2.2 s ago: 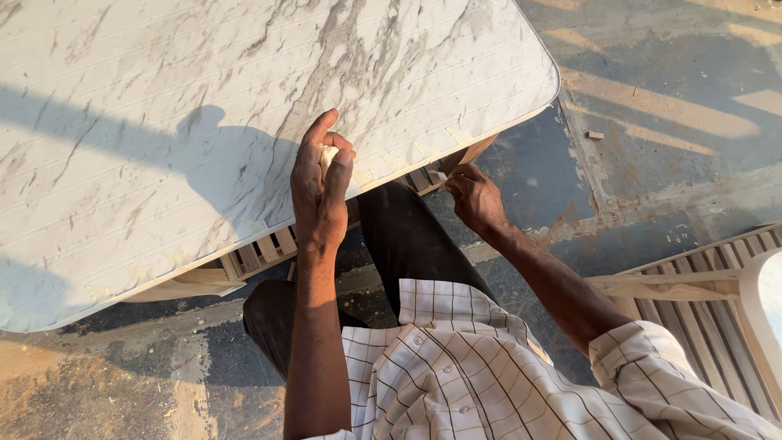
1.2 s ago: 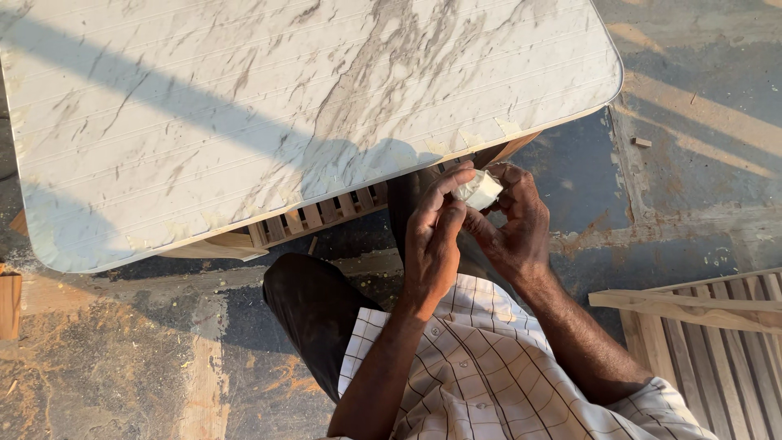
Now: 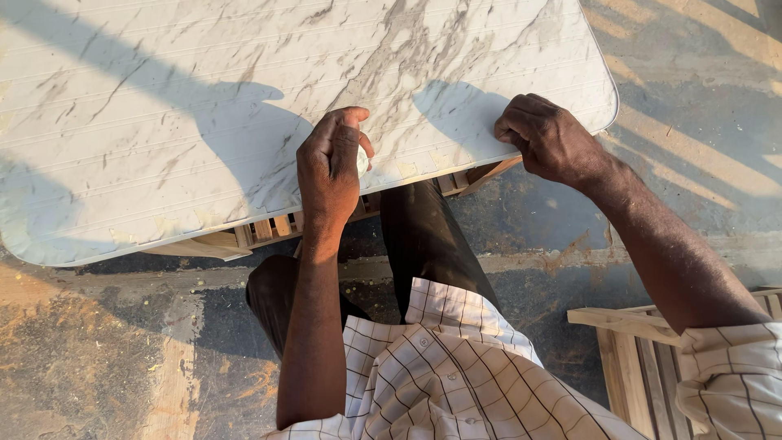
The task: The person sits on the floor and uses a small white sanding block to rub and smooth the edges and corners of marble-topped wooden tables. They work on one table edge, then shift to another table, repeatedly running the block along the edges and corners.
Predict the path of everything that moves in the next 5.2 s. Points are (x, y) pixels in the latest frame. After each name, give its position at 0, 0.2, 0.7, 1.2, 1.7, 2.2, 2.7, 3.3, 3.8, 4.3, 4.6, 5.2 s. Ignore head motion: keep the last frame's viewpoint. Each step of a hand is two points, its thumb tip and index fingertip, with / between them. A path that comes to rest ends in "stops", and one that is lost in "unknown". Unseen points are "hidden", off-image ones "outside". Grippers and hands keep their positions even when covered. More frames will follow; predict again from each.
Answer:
crumpled white tape ball: (362, 160) (362, 160) (353, 157) (358, 142) (430, 186) (456, 215) (434, 216) (360, 163) (352, 163) (341, 161) (353, 149) (353, 142)
small strip of masking tape: hidden hidden hidden (446, 205) (463, 214) hidden hidden hidden hidden hidden hidden hidden
left hand: (351, 118)/(367, 116) (349, 118)/(365, 114) (343, 141)/(346, 101) (351, 123)/(367, 108) (422, 196)/(434, 148) (467, 232)/(465, 186) (449, 218)/(453, 188) (344, 121)/(348, 108) (330, 114)/(350, 111) (322, 135)/(340, 100) (341, 137)/(347, 109) (341, 123)/(354, 109)
right hand: (513, 137)/(509, 136) (522, 130)/(514, 123) (537, 168)/(529, 163) (466, 208)/(464, 206) (478, 206)/(469, 205) (486, 198)/(475, 207) (451, 210)/(460, 208) (476, 148)/(474, 143) (481, 147)/(480, 143) (482, 149)/(479, 143) (491, 165)/(481, 132) (467, 200)/(464, 195)

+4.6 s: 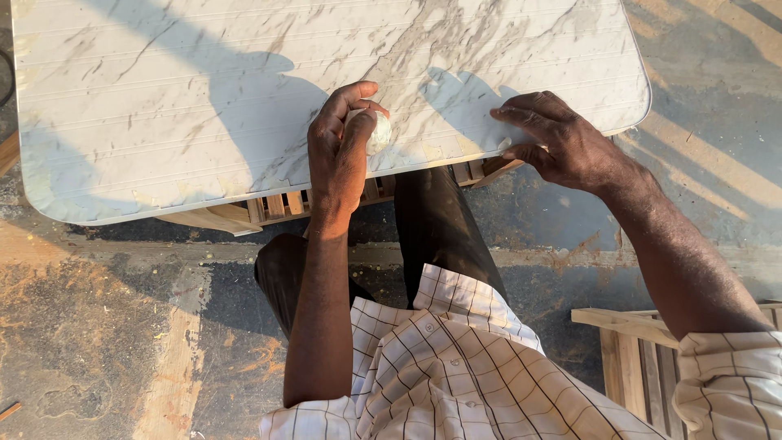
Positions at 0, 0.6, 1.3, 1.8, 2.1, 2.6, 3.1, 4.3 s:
crumpled white tape ball: (378, 131) (378, 123) (447, 190) (424, 228) (417, 222) (351, 131) (362, 123) (366, 124)
small strip of masking tape: hidden (480, 177) (457, 206) hidden hidden hidden hidden hidden
left hand: (367, 118)/(374, 90) (368, 102)/(382, 90) (426, 163)/(445, 143) (377, 167)/(410, 149) (420, 174)/(422, 170) (326, 74)/(346, 70) (350, 77)/(365, 75) (357, 81)/(370, 83)
right hand: (514, 157)/(508, 123) (484, 192)/(482, 187) (459, 204)/(455, 201) (425, 253)/(441, 202) (439, 232)/(445, 180) (486, 139)/(475, 124) (465, 139)/(465, 132) (480, 140)/(474, 131)

